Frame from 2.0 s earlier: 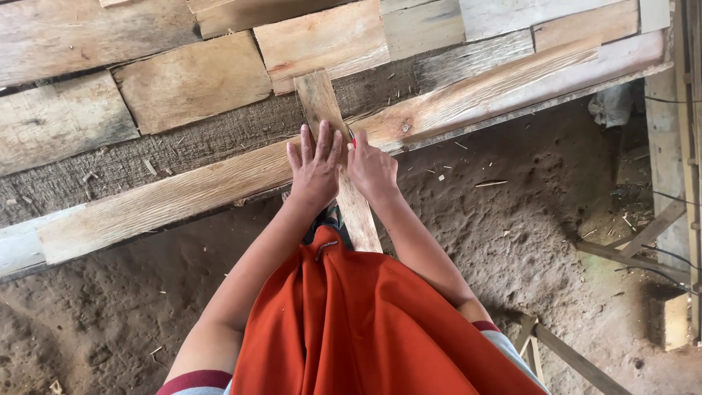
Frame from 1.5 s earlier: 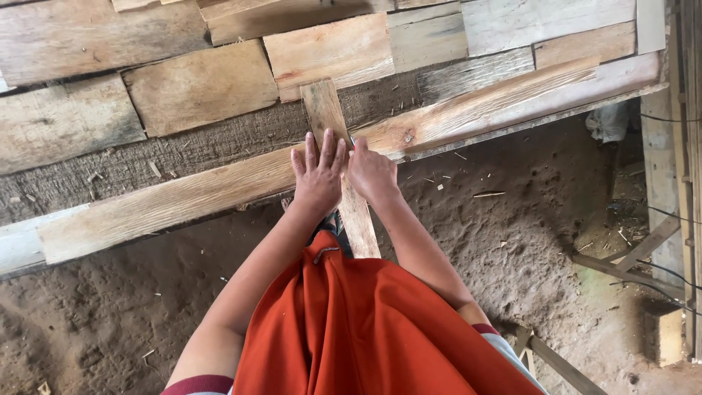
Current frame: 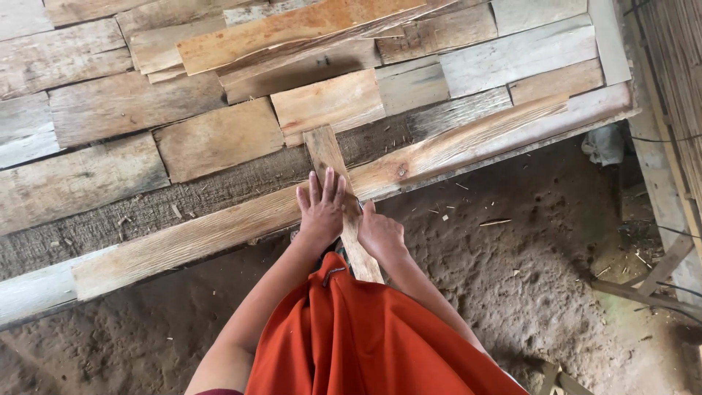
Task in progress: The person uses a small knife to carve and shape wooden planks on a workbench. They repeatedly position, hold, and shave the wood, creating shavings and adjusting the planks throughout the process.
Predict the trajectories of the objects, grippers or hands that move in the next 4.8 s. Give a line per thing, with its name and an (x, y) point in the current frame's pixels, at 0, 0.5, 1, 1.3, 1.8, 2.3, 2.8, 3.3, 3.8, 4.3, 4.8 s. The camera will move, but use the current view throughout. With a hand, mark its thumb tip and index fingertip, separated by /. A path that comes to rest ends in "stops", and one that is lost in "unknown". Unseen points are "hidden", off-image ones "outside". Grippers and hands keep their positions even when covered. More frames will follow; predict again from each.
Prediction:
red utility knife: (360, 206) (352, 181) (358, 196) (360, 207) (360, 195) (354, 189) (363, 214) (350, 184) (354, 188) (360, 208) (360, 209)
right hand: (361, 217)/(366, 220) (349, 190)/(355, 191) (354, 209)/(358, 210) (359, 218)/(364, 219) (358, 204)/(364, 205) (352, 197)/(358, 198) (364, 224)/(370, 225) (348, 189)/(354, 187) (352, 200)/(358, 201) (360, 218)/(365, 214) (359, 215)/(366, 215)

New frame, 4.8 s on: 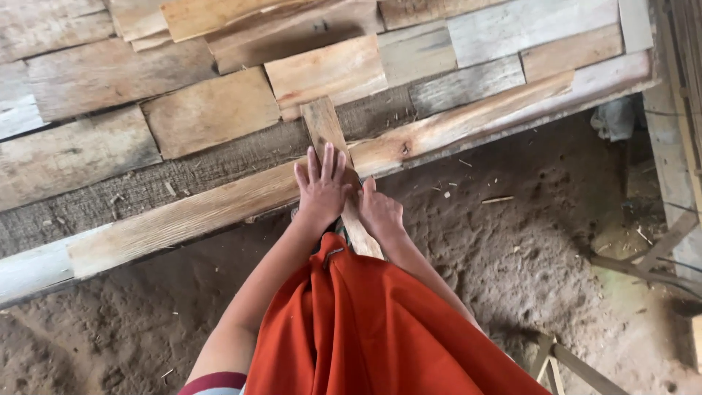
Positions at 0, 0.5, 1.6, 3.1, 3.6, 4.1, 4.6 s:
red utility knife: (360, 187) (363, 192) (361, 189) (356, 169) (359, 183) (363, 182) (353, 164)
right hand: (359, 192)/(366, 193) (362, 197)/(369, 199) (358, 194)/(366, 195) (355, 179)/(360, 180) (359, 193)/(363, 195) (361, 191)/(367, 192) (352, 173)/(356, 175)

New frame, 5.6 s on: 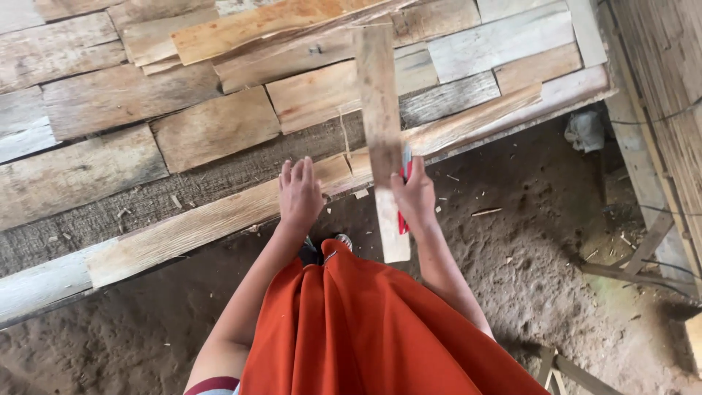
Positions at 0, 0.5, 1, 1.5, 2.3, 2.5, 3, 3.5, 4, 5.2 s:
red utility knife: (405, 189) (372, 135) (386, 102) (403, 157) (417, 177) (410, 180) (394, 185) (388, 173) (392, 148) (426, 86)
flat wooden straightedge slat: (383, 143) (343, 121) (360, 108) (365, 107) (365, 107) (365, 107) (365, 107) (365, 107) (365, 108) (402, 38)
long pale ridged veneer strip: (222, 216) (215, 217) (223, 227) (266, 220) (282, 240) (275, 250) (227, 260) (221, 197) (219, 192) (215, 194)
curved veneer strip with a dark knot: (450, 128) (450, 128) (450, 128) (450, 128) (450, 128) (450, 128) (450, 128) (450, 128) (450, 128) (463, 123)
left hand: (319, 186)/(308, 159) (319, 177)/(314, 162) (318, 167)/(319, 167) (336, 149)/(339, 152) (359, 166)/(358, 171) (357, 174)/(356, 178) (323, 176)/(323, 178) (343, 193)/(320, 135) (303, 185)/(303, 141) (384, 151)/(384, 143)
right hand: (391, 179)/(401, 172) (367, 145)/(374, 137) (383, 106)/(384, 92) (380, 133)/(367, 126) (392, 147)/(379, 133) (388, 157)/(375, 143) (380, 201)/(382, 199) (364, 159)/(369, 150) (367, 140)/(370, 129) (408, 95)/(428, 58)

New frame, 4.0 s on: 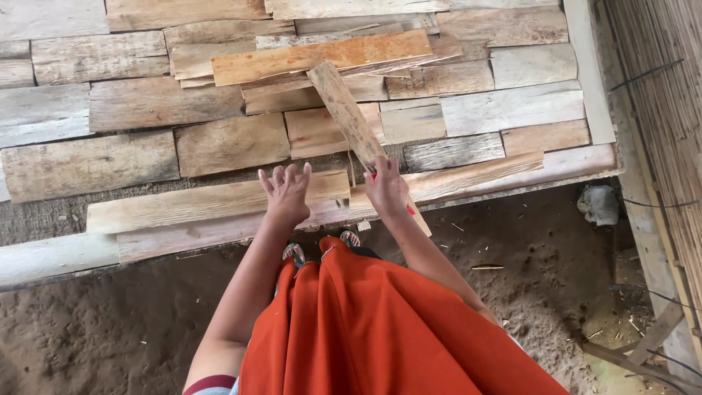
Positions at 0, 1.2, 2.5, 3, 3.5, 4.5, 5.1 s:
red utility knife: (389, 189) (428, 138) (393, 162) (355, 155) (351, 133) (393, 156) (398, 170)
flat wooden straightedge slat: (369, 148) (411, 92) (340, 99) (311, 125) (316, 120) stops
long pale ridged veneer strip: (219, 202) (216, 203) (216, 203) (216, 203) (216, 204) (258, 185) (282, 177)
curved veneer strip with a dark knot: (450, 180) (464, 176) (246, 79) (184, 98) (193, 99) stops
left hand: (299, 209)/(307, 168) (384, 191)/(385, 183) (321, 145)/(323, 145) (290, 140)/(276, 140) (300, 198)/(299, 176) (323, 194)/(323, 158) (351, 183)/(352, 152)
right hand: (367, 178)/(372, 168) (410, 143)/(433, 114) (363, 163)/(379, 122) (331, 158)/(335, 121) (345, 133)/(326, 99) (379, 163)/(386, 160) (392, 176)/(392, 165)

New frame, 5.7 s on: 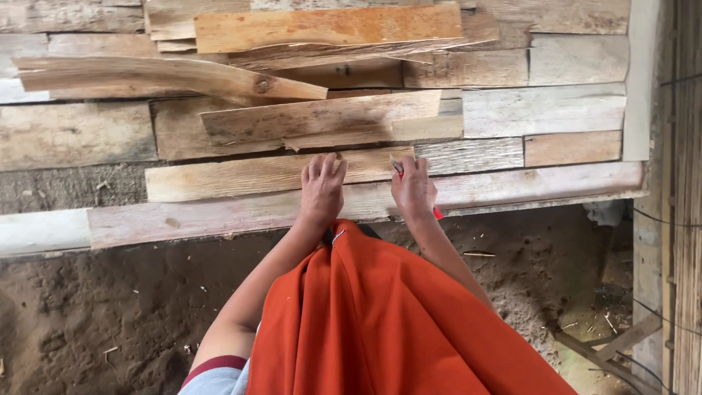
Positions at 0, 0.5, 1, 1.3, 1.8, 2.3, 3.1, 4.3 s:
red utility knife: (412, 187) (359, 183) (355, 181) (355, 182) (353, 180) (368, 185) (420, 165) (430, 163)
left hand: (334, 185)/(344, 164) (302, 195)/(299, 167) (290, 186)/(285, 161) (291, 184)/(282, 158) (290, 180)/(283, 159) (310, 184)/(316, 163) (337, 188)/(351, 169) (372, 185)/(378, 163)
right hand: (395, 177)/(398, 169) (331, 184)/(337, 156) (326, 182)/(334, 153) (324, 182)/(334, 154) (325, 181)/(334, 153) (347, 177)/(352, 160) (410, 170)/(418, 161) (415, 166)/(420, 162)

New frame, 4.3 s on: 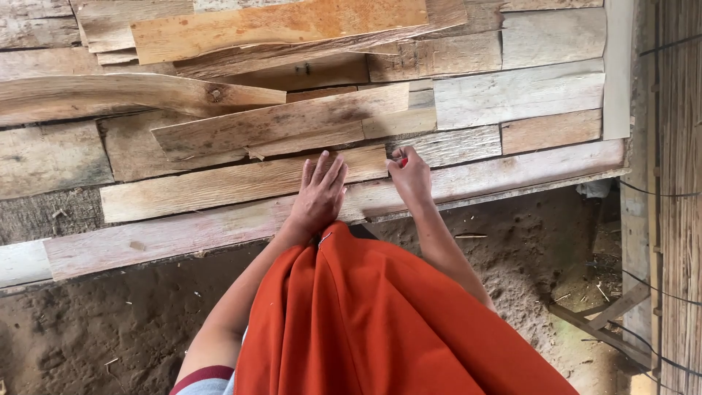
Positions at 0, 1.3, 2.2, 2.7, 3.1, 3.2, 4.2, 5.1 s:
red utility knife: (401, 161) (324, 185) (302, 174) (299, 172) (301, 172) (300, 171) (302, 122) (236, 102)
flat wooden straightedge slat: (282, 121) (282, 121) (282, 121) (282, 121) (282, 121) (282, 121) (267, 142) (214, 162)
curved veneer strip with a dark knot: (118, 92) (118, 92) (118, 92) (118, 92) (118, 92) (118, 92) (118, 92) (69, 75)
left hand: (343, 188)/(346, 166) (272, 205)/(273, 194) (248, 204)/(247, 172) (249, 205)/(249, 176) (260, 201)/(258, 187) (262, 197)/(257, 188) (277, 163)/(282, 159) (226, 171)/(233, 160)
right hand: (386, 165)/(392, 160) (295, 190)/(297, 167) (291, 191)/(292, 164) (288, 191)/(290, 165) (289, 192)/(291, 164) (291, 192)/(292, 165) (297, 131)/(292, 120) (220, 110)/(223, 95)

